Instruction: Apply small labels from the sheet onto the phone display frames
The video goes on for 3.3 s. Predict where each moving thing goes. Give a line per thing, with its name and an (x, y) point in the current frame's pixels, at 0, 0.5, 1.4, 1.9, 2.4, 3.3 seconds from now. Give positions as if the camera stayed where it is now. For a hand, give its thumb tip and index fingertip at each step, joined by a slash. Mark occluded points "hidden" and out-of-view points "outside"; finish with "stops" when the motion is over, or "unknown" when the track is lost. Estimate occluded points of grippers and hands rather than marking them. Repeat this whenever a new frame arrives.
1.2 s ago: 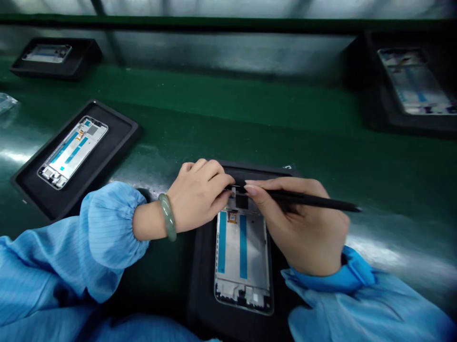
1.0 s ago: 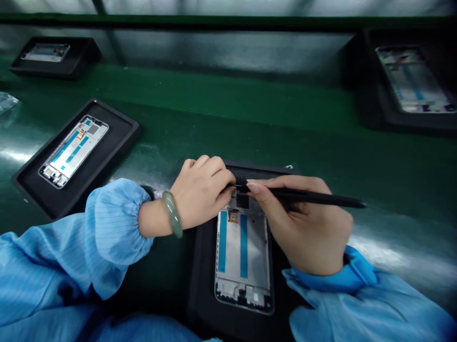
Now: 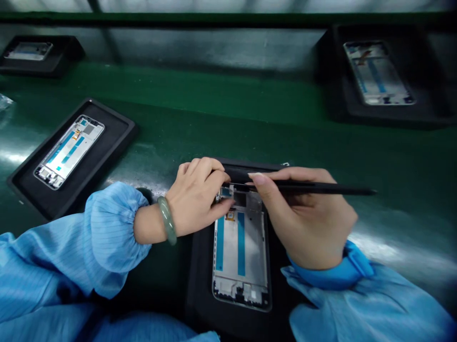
black tweezers: (306, 188) (292, 180) (287, 186) (284, 182) (282, 190) (261, 167)
right hand: (256, 176)/(265, 176) (246, 174)/(257, 173) (244, 178)/(251, 175) (240, 175)/(248, 175) (240, 185)/(246, 178) (233, 170)/(238, 168)

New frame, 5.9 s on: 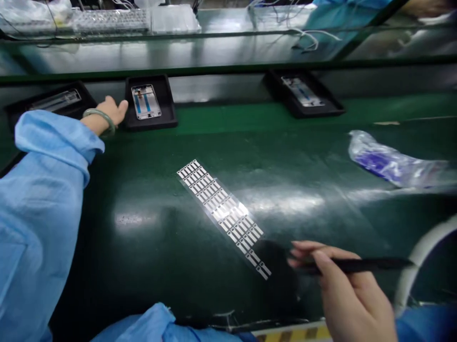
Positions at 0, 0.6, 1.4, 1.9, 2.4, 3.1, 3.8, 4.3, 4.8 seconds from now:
black tweezers: (353, 266) (312, 268) (310, 267) (309, 266) (388, 281) (354, 255) (211, 207) (203, 178) (198, 177)
black tray with phone display frame: (154, 106) (155, 102) (187, 242) (182, 236) stops
clear sheet of small white labels: (223, 211) (238, 200) (238, 201) (240, 201) (242, 193) (241, 190) (223, 181) stops
small white label: hidden hidden hidden hidden hidden (295, 260) (183, 218) (174, 196) (172, 194)
right hand: (307, 249)/(303, 249) (288, 260)/(296, 258) (288, 260)/(291, 264) (291, 263)/(291, 264) (368, 265)/(332, 267) (320, 238)/(321, 245) (184, 209)/(193, 213) (184, 176)/(192, 183) (178, 177)/(188, 181)

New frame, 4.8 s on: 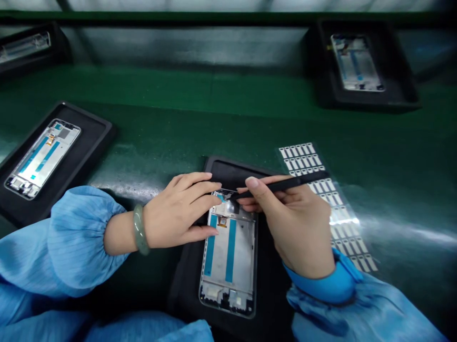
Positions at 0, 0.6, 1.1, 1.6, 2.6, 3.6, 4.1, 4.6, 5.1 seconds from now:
black tweezers: (280, 185) (280, 185) (281, 187) (337, 188) (292, 184) (290, 183) (292, 187) (294, 189) (285, 193)
left hand: (221, 233)/(219, 203) (221, 233)/(221, 202) (220, 230)/(225, 204) (221, 226)/(227, 203) (221, 225)/(229, 197) stops
right hand: (246, 178)/(252, 184) (244, 177)/(251, 183) (243, 179)/(250, 186) (275, 174)/(279, 175) (245, 179)/(252, 179) (241, 180)/(249, 178) (243, 182)/(250, 180) (244, 185)/(250, 181) (239, 183)/(244, 183)

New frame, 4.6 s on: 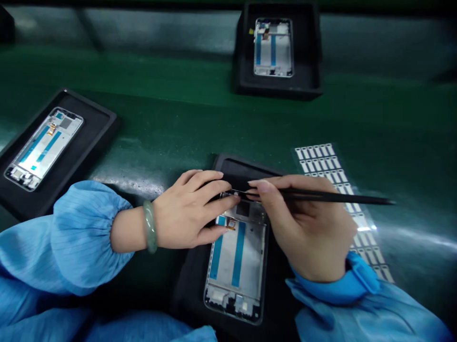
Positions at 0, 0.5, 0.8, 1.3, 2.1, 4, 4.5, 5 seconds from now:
black tweezers: (316, 196) (306, 200) (309, 194) (309, 191) (305, 195) hidden outside outside
black tray with phone display frame: (276, 48) (276, 48) (276, 48) (276, 48) (276, 48) (193, 41) (207, 151) (253, 261)
left hand: (228, 227)/(237, 199) (228, 226)/(238, 198) (227, 225)/(238, 199) (226, 226)/(237, 198) (226, 225)/(237, 199) (189, 84)/(187, 75) (220, 218)/(212, 215) outside/(332, 340)

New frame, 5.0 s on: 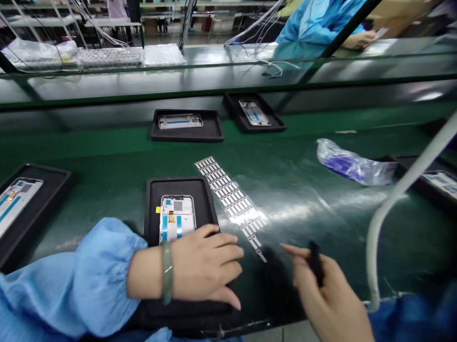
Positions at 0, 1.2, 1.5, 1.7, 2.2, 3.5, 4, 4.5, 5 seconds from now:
black tweezers: (315, 263) (327, 267) (302, 261) (301, 258) (254, 213) (194, 180) stops
clear sheet of small white labels: (231, 199) (226, 200) (225, 200) (225, 200) (192, 170) stops
small white label: (261, 256) (261, 256) (261, 256) (261, 256) (219, 223) (167, 197) (167, 197) (169, 197) hidden
left hand: (250, 318)/(237, 271) (261, 293)/(261, 266) (261, 294)/(260, 267) (261, 293)/(259, 268) (224, 233)/(221, 233) (170, 221)/(167, 207) (170, 222)/(167, 207) (168, 221)/(172, 205) (169, 222)/(172, 202)
right hand: (290, 254)/(289, 251) (316, 253)/(296, 263) (276, 248)/(285, 249) (272, 247)/(280, 244) (239, 208)/(242, 205) (175, 182)/(181, 186) (174, 184)/(179, 187) (174, 184)/(180, 186) (176, 180)/(181, 180)

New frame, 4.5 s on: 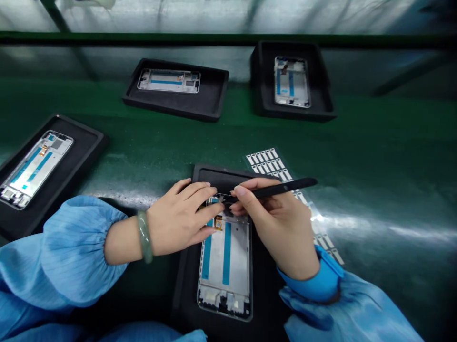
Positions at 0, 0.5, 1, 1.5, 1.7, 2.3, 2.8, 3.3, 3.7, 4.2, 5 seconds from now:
black tweezers: (273, 191) (283, 191) (275, 194) (279, 195) (278, 197) (277, 197) (278, 197) (274, 198) (276, 199) (274, 198) (261, 190)
right hand: (237, 187)/(241, 187) (245, 184)/(247, 181) (237, 187)/(239, 186) (241, 188)/(243, 187) (238, 188)/(240, 187) (239, 188)/(240, 187) (238, 188)/(240, 187) (235, 189)/(238, 187) (237, 190)/(239, 188) (236, 189)/(237, 187) (226, 187)/(225, 183)

